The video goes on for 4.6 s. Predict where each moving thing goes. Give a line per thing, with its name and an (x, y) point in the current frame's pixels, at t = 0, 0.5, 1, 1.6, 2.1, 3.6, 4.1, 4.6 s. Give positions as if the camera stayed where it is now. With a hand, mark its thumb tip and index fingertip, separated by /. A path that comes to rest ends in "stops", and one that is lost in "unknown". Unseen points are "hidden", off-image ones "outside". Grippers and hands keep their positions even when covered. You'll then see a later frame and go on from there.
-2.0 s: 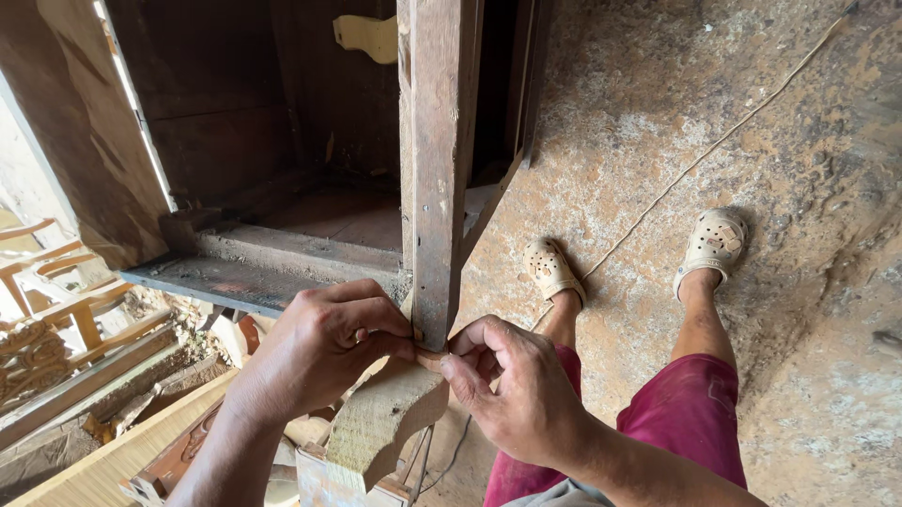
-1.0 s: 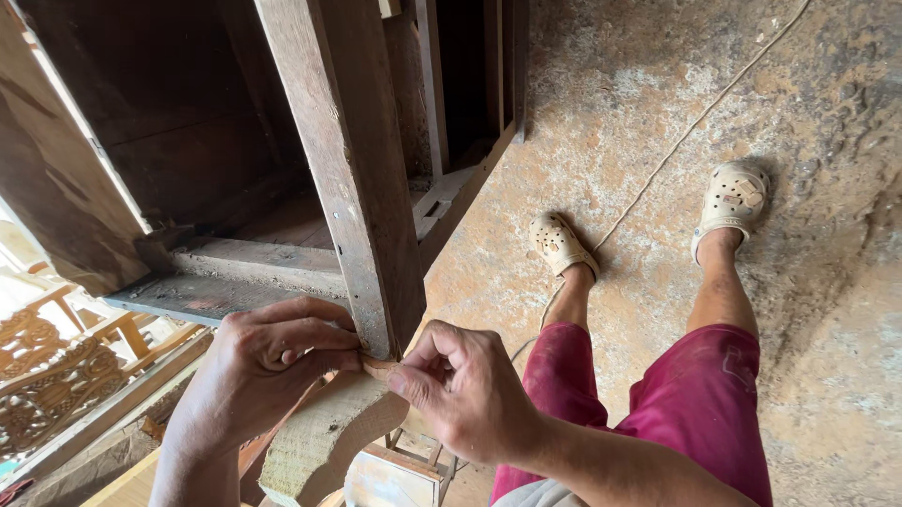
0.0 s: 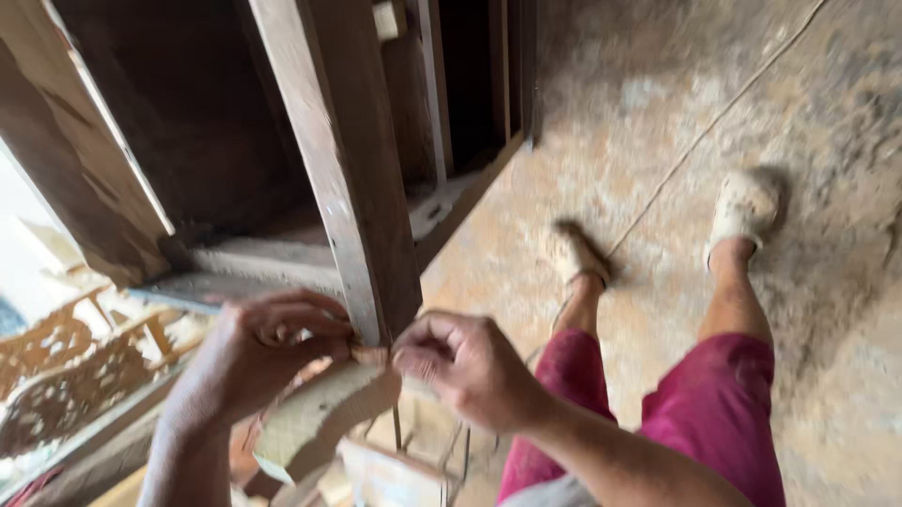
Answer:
reddish-brown wood shim: (371, 353) (355, 357) (364, 347) (441, 326) (407, 347) (351, 383) (354, 376) (467, 350)
left hand: (345, 347)/(350, 325) (336, 343)/(343, 322) (335, 335)/(342, 320) (339, 341)/(356, 329) (330, 339)/(359, 330) (308, 355)/(322, 338) (318, 361)/(324, 347) (337, 339)/(344, 323)
right hand: (396, 355)/(410, 364) (422, 347)/(426, 337) (372, 369)/(356, 352) (450, 342)/(425, 334) (418, 363)/(400, 350) (465, 399)/(446, 353) (392, 384)/(393, 356) (485, 318)/(471, 323)

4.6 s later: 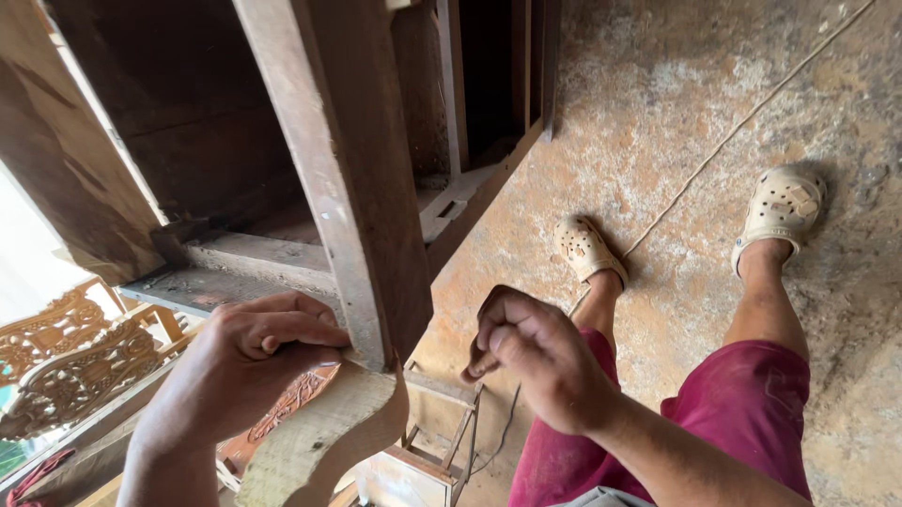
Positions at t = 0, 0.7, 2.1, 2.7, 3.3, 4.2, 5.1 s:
pale thin wood strip: hidden (306, 336) (381, 346) (379, 355) (400, 355) (177, 438) (240, 305)
left hand: (336, 357)/(344, 339) (339, 344)/(354, 325) (330, 349)/(356, 334) (337, 348)/(349, 330) (322, 347)/(341, 327) (180, 458)/(197, 449) (243, 310)/(245, 306)
right hand: (502, 337)/(486, 343) (400, 369)/(405, 360) (413, 357)/(430, 360) (405, 365)/(443, 375) (452, 358)/(474, 353) (192, 493)/(228, 463) (252, 260)/(254, 255)

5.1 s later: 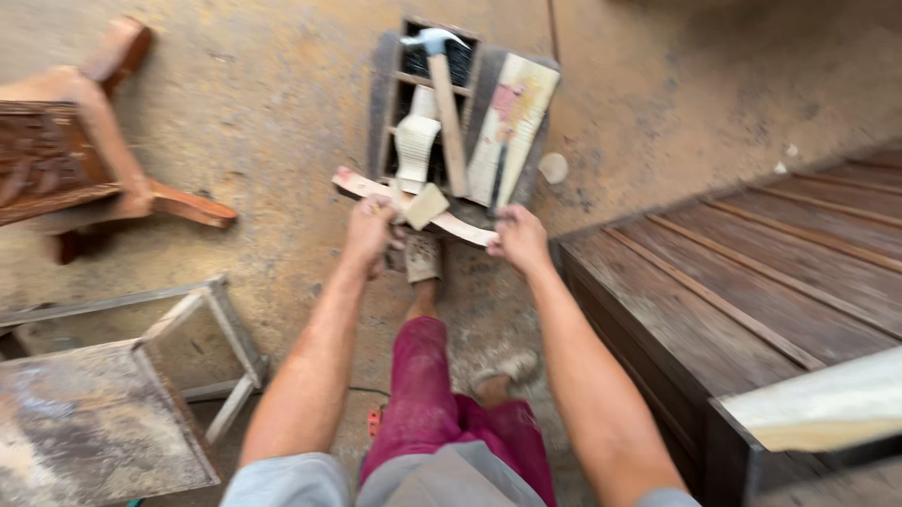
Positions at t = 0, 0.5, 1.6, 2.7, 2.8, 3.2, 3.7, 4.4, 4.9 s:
pale thin wood strip: (396, 196) hidden hidden hidden hidden outside outside hidden hidden
left hand: (396, 208)/(400, 205) (504, 354)/(507, 343) outside outside outside outside outside outside outside
right hand: (501, 228)/(495, 214) (534, 368)/(532, 364) outside outside outside outside outside outside outside

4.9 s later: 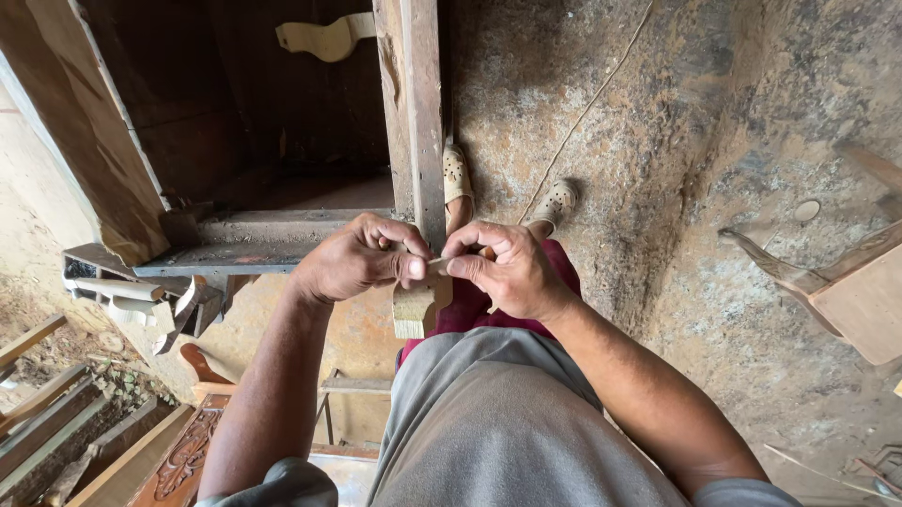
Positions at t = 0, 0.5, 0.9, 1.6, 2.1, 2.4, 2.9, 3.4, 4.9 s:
reddish-brown wood shim: hidden hidden hidden hidden hidden hidden hidden (479, 253) (430, 257)
left hand: (426, 265)/(429, 270) (405, 246)/(400, 241) (426, 252)/(407, 242) (425, 253)/(406, 245) (410, 261)/(422, 251) (405, 263)/(420, 253) (395, 268)/(416, 253) (400, 252)/(401, 240) (414, 256)/(412, 245)
right hand: (450, 265)/(448, 260) (455, 264)/(456, 256) (454, 258)/(452, 244) (454, 246)/(448, 242) (468, 267)/(448, 249) (463, 263)/(447, 248) (460, 258)/(450, 247) (490, 248)/(478, 241) (447, 257)/(452, 258)

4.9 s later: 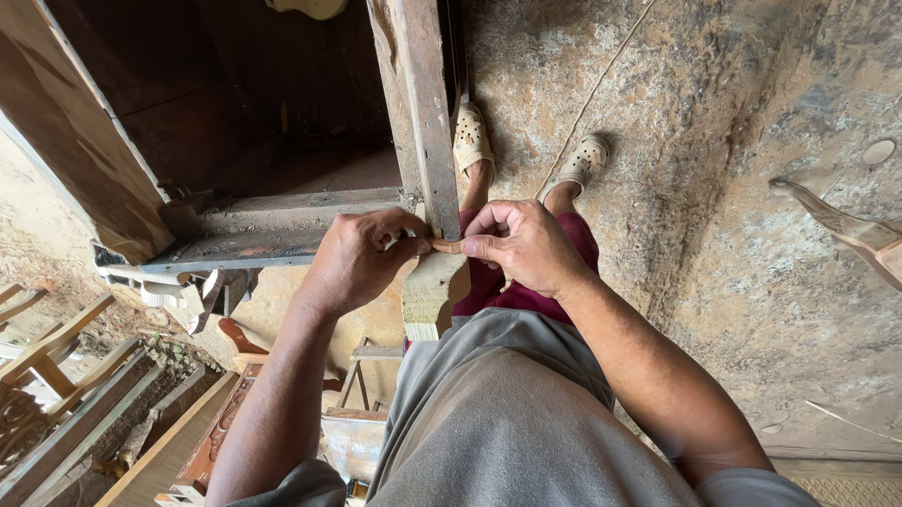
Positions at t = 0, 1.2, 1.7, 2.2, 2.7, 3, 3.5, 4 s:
reddish-brown wood shim: (445, 245) (441, 254) (444, 259) (438, 278) (441, 268) (437, 244) hidden hidden
pale thin wood strip: hidden (386, 244) (376, 266) hidden hidden hidden (343, 382) (255, 390)
dark pencil: hidden hidden hidden hidden hidden (339, 380) (356, 408) (281, 404)
left hand: (426, 247)/(424, 234) (434, 251)/(421, 239) (426, 264)/(415, 248) (408, 298)/(392, 282) (408, 266)/(391, 243) (328, 321)/(327, 301) (334, 362)/(342, 360) (260, 381)/(254, 368)
right hand: (464, 245)/(469, 245) (463, 244)/(462, 245) (471, 249)/(475, 247) (463, 266)/(467, 258) (463, 272)/(459, 269) (566, 274)/(562, 262) (461, 332)/(459, 311) (270, 330)/(270, 318)

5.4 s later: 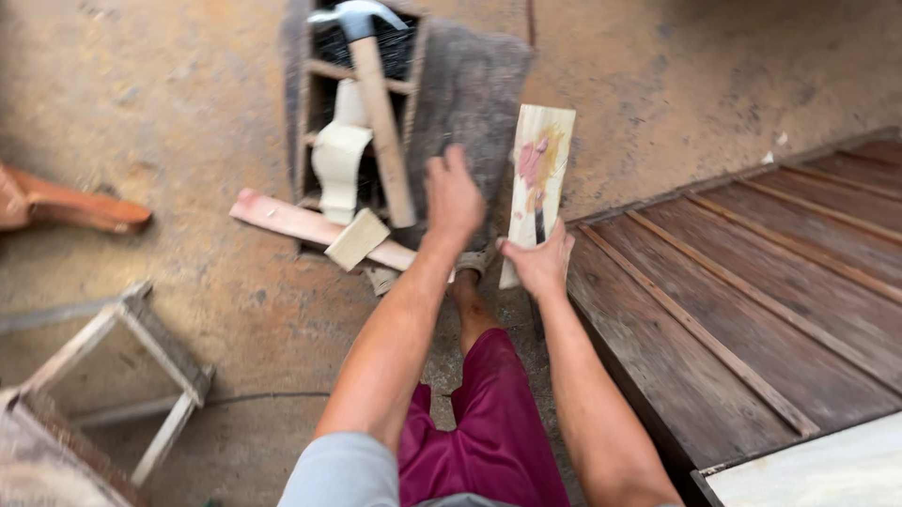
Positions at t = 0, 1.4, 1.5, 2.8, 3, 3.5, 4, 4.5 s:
wooden mixing board with pink putty: (537, 194) outside outside outside outside outside outside outside
dark metal putty blade: (540, 225) outside outside outside outside outside outside outside
left hand: (462, 179)/(455, 144) outside outside outside outside outside outside outside
right hand: (502, 241)/(550, 215) outside outside outside outside outside outside outside

